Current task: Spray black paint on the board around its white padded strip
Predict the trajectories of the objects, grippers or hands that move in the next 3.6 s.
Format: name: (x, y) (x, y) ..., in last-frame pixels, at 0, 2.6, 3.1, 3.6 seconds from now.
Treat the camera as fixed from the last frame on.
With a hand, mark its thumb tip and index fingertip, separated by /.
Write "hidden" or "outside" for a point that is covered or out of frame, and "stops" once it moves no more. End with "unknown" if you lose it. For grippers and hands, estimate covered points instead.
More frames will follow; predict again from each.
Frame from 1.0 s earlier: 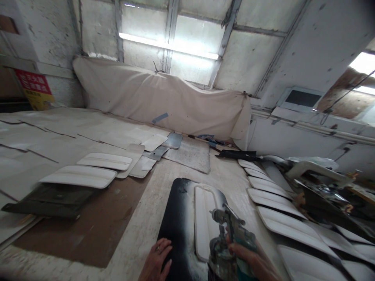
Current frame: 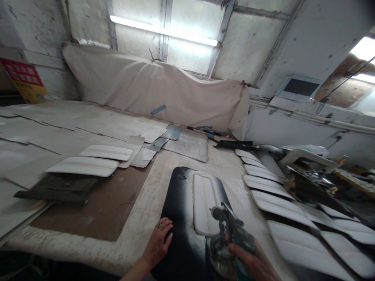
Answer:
metal spray gun with teal grip: (230, 240) (225, 198) (239, 209) hidden
right hand: (232, 242)/(229, 239) (224, 187)/(223, 187) (239, 200)/(236, 199) unknown

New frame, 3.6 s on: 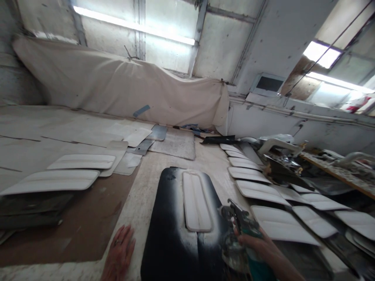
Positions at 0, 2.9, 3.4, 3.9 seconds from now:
metal spray gun with teal grip: hidden (74, 191) (91, 193) (101, 201)

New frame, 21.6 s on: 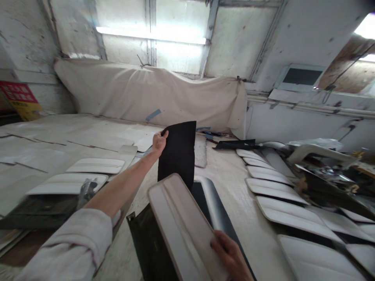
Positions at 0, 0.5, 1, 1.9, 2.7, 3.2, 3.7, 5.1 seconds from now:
white padded strip with dark fabric pocket: (185, 230) (198, 219) (204, 215) (200, 213) (201, 213) (204, 213) (204, 213) (199, 209)
flexible black board sheet: (178, 151) (178, 140) (180, 140) (179, 144) (177, 147) (174, 150) (170, 221) hidden
left hand: (169, 131)/(169, 132) (167, 113)/(166, 115) (168, 116)/(167, 119) (167, 120)/(166, 124) (165, 122)/(165, 125) (161, 132)/(161, 132) (164, 276)/(171, 273) unknown
right hand: (212, 243)/(208, 243) (212, 222)/(210, 226) (217, 220)/(214, 223) (214, 220)/(214, 220) (191, 216)/(189, 203) (209, 211)/(207, 216) (206, 210)/(204, 214) (193, 213)/(193, 209)

